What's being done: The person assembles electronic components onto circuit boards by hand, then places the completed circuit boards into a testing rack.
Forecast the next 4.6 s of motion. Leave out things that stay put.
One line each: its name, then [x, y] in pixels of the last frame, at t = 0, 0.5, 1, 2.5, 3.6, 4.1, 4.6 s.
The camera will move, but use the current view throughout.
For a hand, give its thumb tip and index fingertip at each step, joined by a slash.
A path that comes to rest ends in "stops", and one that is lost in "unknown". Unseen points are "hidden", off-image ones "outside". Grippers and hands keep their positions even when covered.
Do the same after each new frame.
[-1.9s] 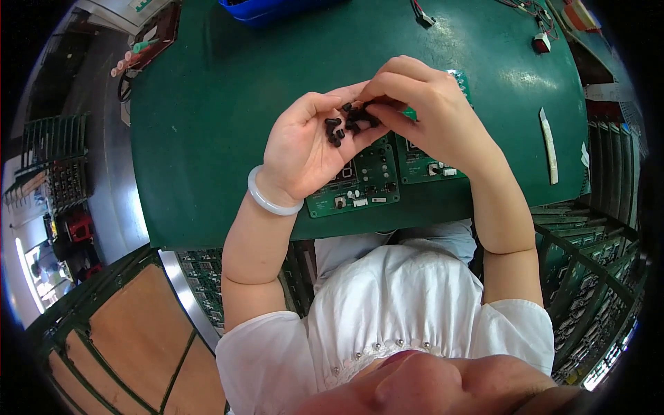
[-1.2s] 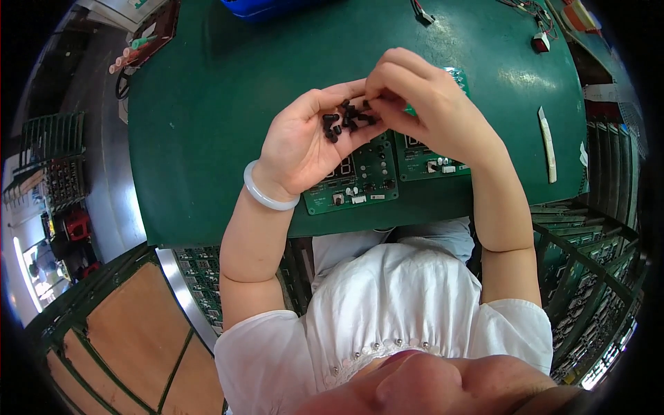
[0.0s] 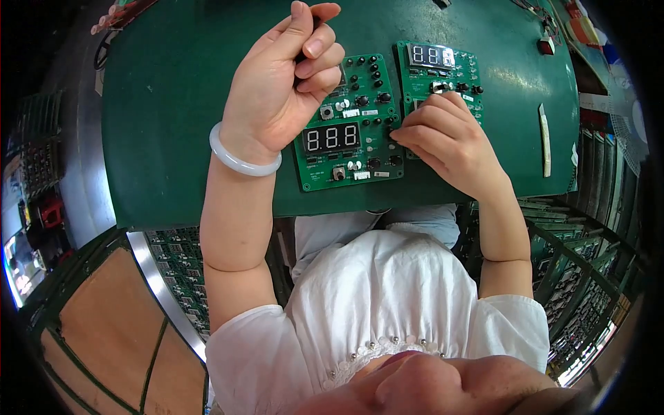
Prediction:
handful of small black plastic caps: [302, 58] [303, 59] hidden [352, 85] hidden hidden [352, 76]
right hand: [408, 145]/[409, 139] [416, 144]/[418, 134] [415, 158]/[413, 148] [396, 134]/[393, 130] [382, 161]/[388, 158] [391, 90]/[396, 73] [401, 63]/[408, 48]

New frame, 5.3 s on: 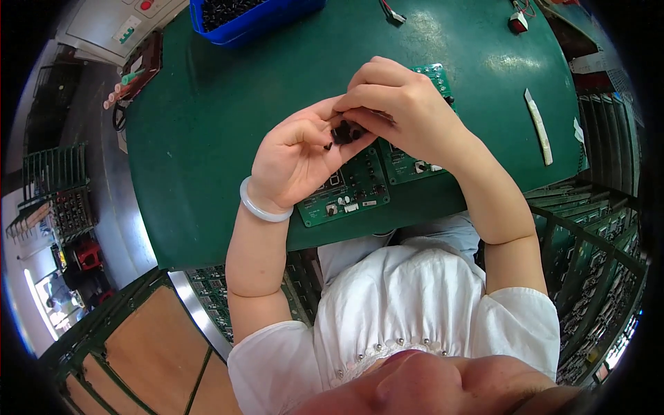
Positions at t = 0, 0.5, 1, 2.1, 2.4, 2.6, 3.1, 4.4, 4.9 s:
handful of small black plastic caps: [345, 132] [351, 126] [322, 111] hidden hidden hidden hidden hidden hidden
left hand: [329, 140]/[368, 96] [334, 137]/[371, 95] [302, 97]/[331, 93] [393, 50]/[385, 53] [400, 58]/[391, 60] [401, 57]/[393, 58] [401, 43]/[401, 58] [405, 54]/[399, 53] [414, 47]/[412, 41]
right hand: [356, 113]/[346, 105] [357, 95]/[358, 86] [439, 68]/[441, 65] [415, 67]/[416, 62] [420, 67]/[416, 61] [419, 67]/[413, 61] [412, 64]/[414, 54] [433, 68]/[433, 65] [424, 57]/[426, 50]

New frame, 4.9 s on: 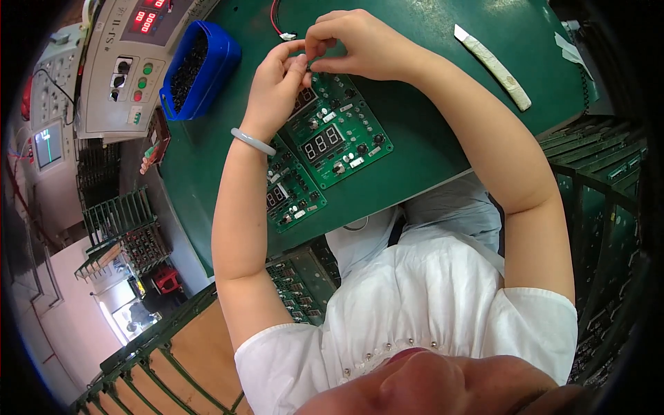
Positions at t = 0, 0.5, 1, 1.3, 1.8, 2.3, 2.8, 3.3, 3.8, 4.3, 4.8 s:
handful of small black plastic caps: hidden [276, 89] hidden hidden hidden [290, 88] [292, 83] [294, 77] hidden hidden hidden
left hand: [307, 58]/[313, 49] [265, 57]/[281, 72] [270, 79]/[293, 82] [279, 83]/[291, 78] [299, 71]/[308, 69] [287, 67]/[297, 61] [287, 63]/[302, 66] [287, 64]/[307, 62] [296, 57]/[306, 55] [289, 62]/[304, 65] [292, 69]/[303, 60]
right hand: [315, 63]/[315, 55] [322, 68]/[320, 60] [325, 74]/[328, 67] [321, 70]/[318, 60] [308, 81]/[306, 69] [334, 55]/[329, 49] [344, 69]/[337, 65] [330, 65]/[323, 57] [314, 74]/[308, 56] [313, 69]/[306, 60] [313, 68]/[308, 55]

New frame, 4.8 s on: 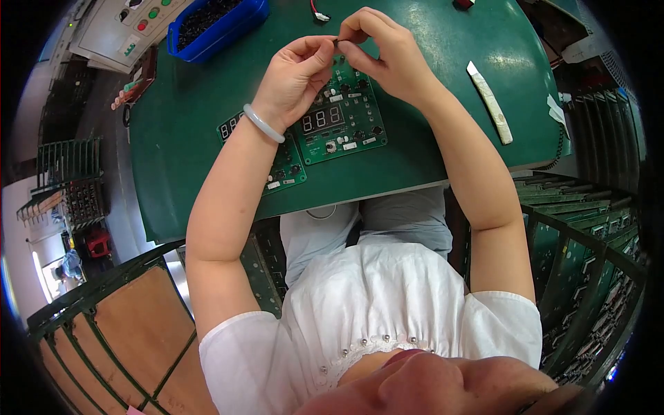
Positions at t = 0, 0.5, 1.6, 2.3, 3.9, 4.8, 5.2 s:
left hand: [324, 43]/[336, 40] [329, 65]/[330, 61] [335, 71]/[338, 66] [330, 70]/[336, 67] [336, 95]/[336, 89] [347, 84]/[336, 71] [334, 60]/[336, 63]
right hand: [344, 50]/[347, 36] [368, 61]/[362, 53] [364, 71]/[359, 63] [359, 68]/[354, 59] [360, 59]/[356, 53] [355, 61]/[353, 55] [343, 75]/[342, 66]

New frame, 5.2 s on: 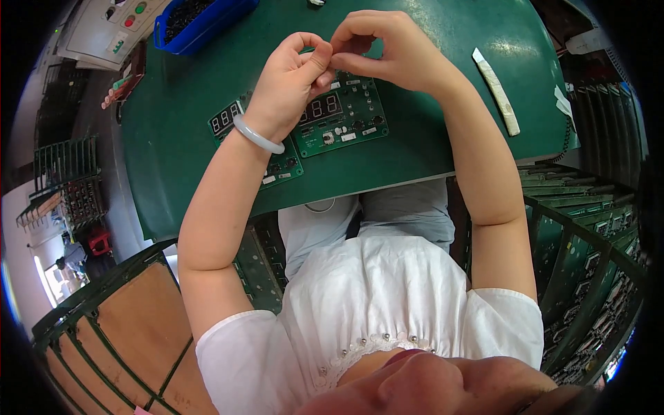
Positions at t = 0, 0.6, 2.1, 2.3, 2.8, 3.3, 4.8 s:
left hand: [329, 45]/[331, 49] [309, 80]/[329, 57] [323, 64]/[333, 59] [327, 69]/[334, 64] [329, 79]/[337, 78] [337, 101]/[346, 95] [331, 64]/[321, 30]
right hand: [339, 61]/[338, 51] [363, 62]/[361, 56] [343, 76]/[336, 67] [341, 81]/[341, 71] [366, 73]/[365, 67] [370, 82]/[366, 78] [347, 74]/[344, 65]

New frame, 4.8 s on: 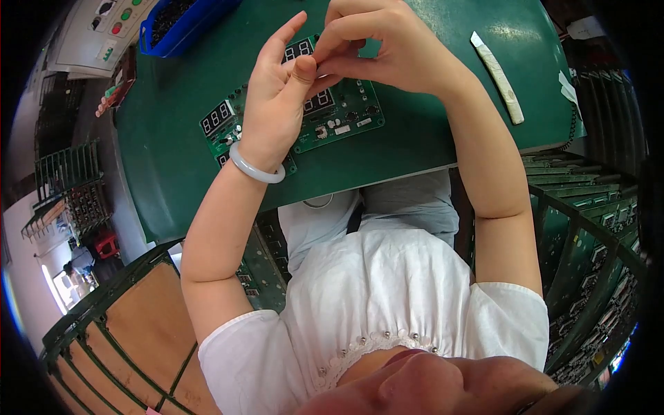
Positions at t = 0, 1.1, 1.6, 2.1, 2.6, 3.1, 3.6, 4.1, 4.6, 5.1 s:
left hand: [317, 56]/[307, 21] [346, 194]/[354, 172] [281, 179]/[257, 146] [294, 163]/[274, 130] [288, 167]/[262, 139] [289, 169]/[267, 145] [289, 170]/[260, 137] [288, 167]/[263, 138] [288, 173]/[269, 146] [287, 171]/[271, 144]
right hand: [336, 65]/[332, 56] [381, 76]/[379, 68] [288, 185]/[291, 126] [280, 182]/[297, 126] [284, 176]/[287, 125] [295, 163]/[289, 127] [298, 169]/[293, 124] [300, 167]/[294, 124] [307, 176]/[297, 134] [291, 165]/[281, 124]

